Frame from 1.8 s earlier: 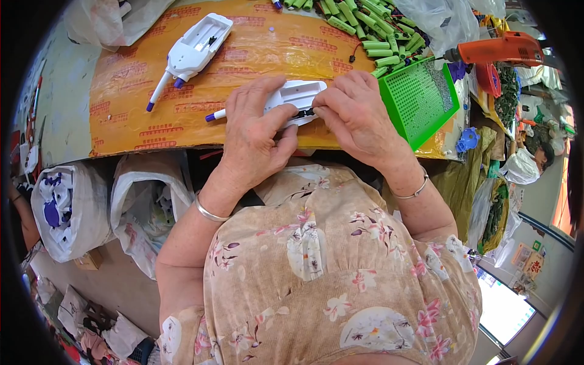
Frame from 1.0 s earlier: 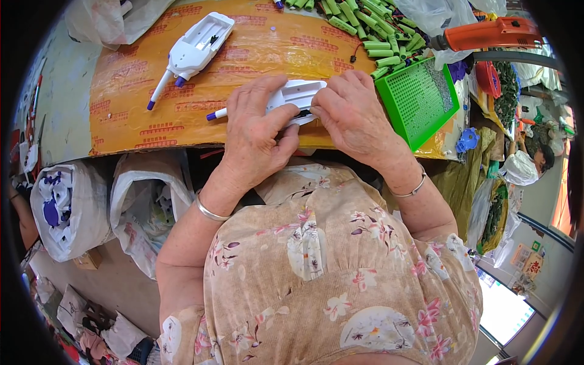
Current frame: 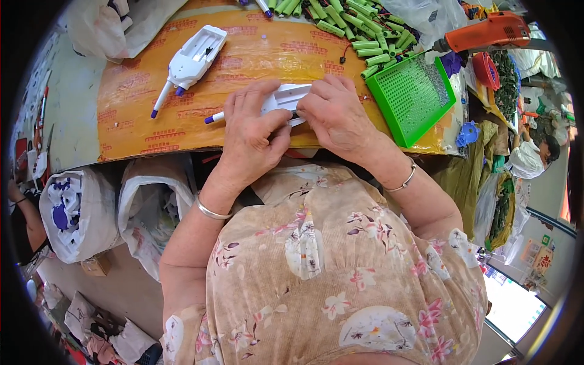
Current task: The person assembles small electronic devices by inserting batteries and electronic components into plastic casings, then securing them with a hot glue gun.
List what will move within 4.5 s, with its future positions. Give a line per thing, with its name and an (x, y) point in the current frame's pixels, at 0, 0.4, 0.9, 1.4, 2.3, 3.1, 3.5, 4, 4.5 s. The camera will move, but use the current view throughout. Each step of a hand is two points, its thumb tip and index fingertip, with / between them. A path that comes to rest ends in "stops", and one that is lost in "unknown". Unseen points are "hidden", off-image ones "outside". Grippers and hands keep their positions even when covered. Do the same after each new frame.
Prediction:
white toy walkie-talkie casing: (278, 104) (279, 107) (279, 115) (280, 118) stops
green battery with wire lead: hidden (327, 119) (295, 100) (293, 108) (296, 105) (294, 110) (295, 110) (296, 112) (301, 118)
left hand: (281, 128)/(286, 114) (273, 127)/(281, 94) (274, 127)/(288, 83) (271, 111)/(280, 100) (279, 111)/(278, 105) (290, 114)/(285, 97) (293, 114)/(286, 100) (299, 123)/(298, 110) (292, 132)/(296, 126)
right hand: (306, 113)/(305, 110) (327, 129)/(337, 119) (318, 117)/(300, 109) (315, 104)/(310, 98) (314, 116)/(314, 109) (321, 112)/(320, 107) (318, 123)/(320, 118) (316, 132)/(317, 124) (319, 120)/(320, 113)

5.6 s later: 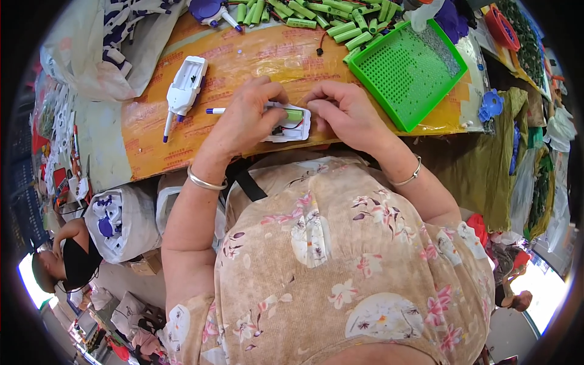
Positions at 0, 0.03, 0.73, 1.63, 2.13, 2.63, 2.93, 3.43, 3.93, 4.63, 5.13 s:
white plastic battery cover: hidden hidden hidden outside outside (260, 46) (294, 114) (301, 114) (294, 116) stops
left hand: (278, 112)/(279, 105) (278, 112)/(279, 105) (276, 116)/(276, 100) (286, 138)/(289, 124) (294, 133)/(298, 123) (288, 131)/(290, 119) (285, 131)/(282, 106) (266, 143)/(263, 104) (268, 141)/(268, 102) (241, 136)/(234, 125) (246, 135)/(246, 126)
right hand: (306, 110)/(306, 113) (307, 111)/(307, 112) (299, 126)/(303, 119) (310, 87)/(310, 78) outside (291, 52)/(288, 39) (313, 131)/(311, 116) (308, 136)/(297, 102) (301, 138)/(289, 110) (299, 139)/(286, 104) (300, 141)/(287, 106)

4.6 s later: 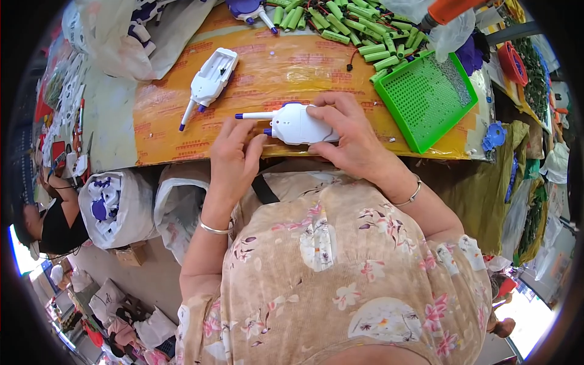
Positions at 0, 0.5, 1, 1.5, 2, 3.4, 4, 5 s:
white toy walkie-talkie casing: (297, 124) (297, 124) (302, 125) (304, 139) (303, 135) (303, 65) stops
white toy walkie-talkie casing: (213, 78) (213, 78) (213, 78) (213, 78) (213, 78) (283, 127) (299, 125) (302, 129)
white plastic battery cover: (318, 125) (317, 125) (322, 126) (323, 146) (322, 142) (322, 66) stops
left hand: (260, 137)/(255, 125) (265, 137)/(267, 127) (269, 150)/(260, 128) (293, 155)/(285, 118) (299, 152)/(292, 116) (289, 149)/(286, 105) (291, 129)/(281, 96) (328, 102)/(341, 93)
right hand: (316, 148)/(310, 112) (317, 150)/(312, 114) (326, 151)/(332, 101) (329, 157)/(330, 128) (321, 153)/(320, 124) (317, 18)/(306, 12) outside (344, 105)/(332, 96)

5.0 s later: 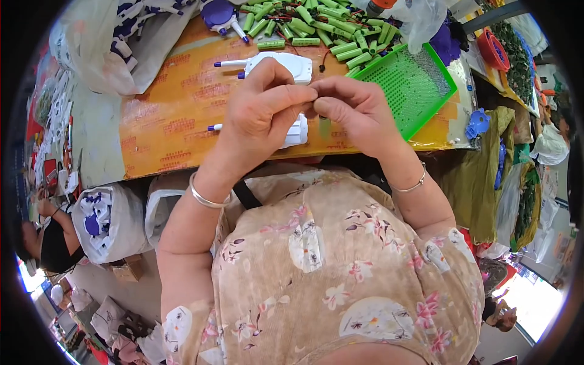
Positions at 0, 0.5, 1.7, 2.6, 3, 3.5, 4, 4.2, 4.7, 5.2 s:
left hand: (301, 104)/(312, 93) (268, 155)/(269, 135) (279, 154)/(275, 139) stops
right hand: (316, 104)/(304, 97) (306, 132)/(297, 126) (307, 134)/(303, 130) (305, 138)/(301, 134) (305, 138)/(297, 136) (305, 139)/(295, 135) (302, 134)/(296, 129) (303, 135)/(297, 131) (302, 137)/(304, 132) (300, 138)/(305, 135)

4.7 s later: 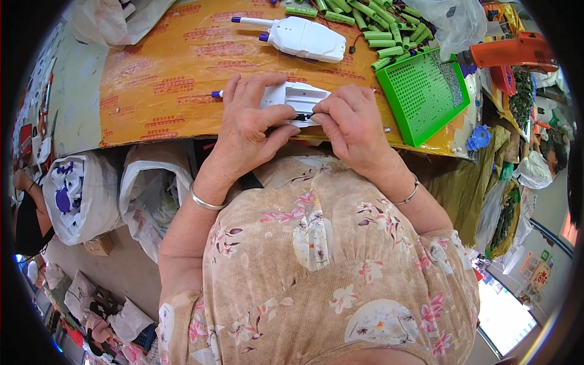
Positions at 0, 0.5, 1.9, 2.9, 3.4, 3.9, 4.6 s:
green battery with wire lead: hidden hidden (338, 110) (305, 95) stops
right hand: (317, 119)/(321, 114) (315, 119)/(321, 116) (330, 119)/(332, 102) (324, 97)/(321, 88) (328, 98)/(327, 91) (325, 102)/(324, 97) (322, 108)/(324, 103)

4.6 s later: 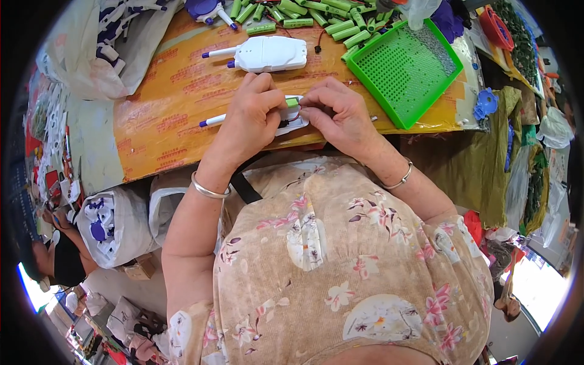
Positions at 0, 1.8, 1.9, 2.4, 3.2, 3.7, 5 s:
green battery with wire lead: (289, 103) (285, 104) (281, 109) (284, 108) (285, 111) (284, 109) (268, 104)
white plastic battery cover: hidden hidden hidden hidden outside (319, 5) (292, 110)
left hand: (274, 109)/(278, 108) (277, 136)/(279, 113) (277, 138)/(279, 115) (281, 139)/(282, 116) (281, 141)/(283, 117) (282, 136)/(281, 115) (261, 139)/(253, 97)
right hand: (305, 113)/(306, 108) (308, 135)/(305, 121) (307, 134)/(300, 121) (319, 0)/outside outside outside (295, 134)/(286, 98)

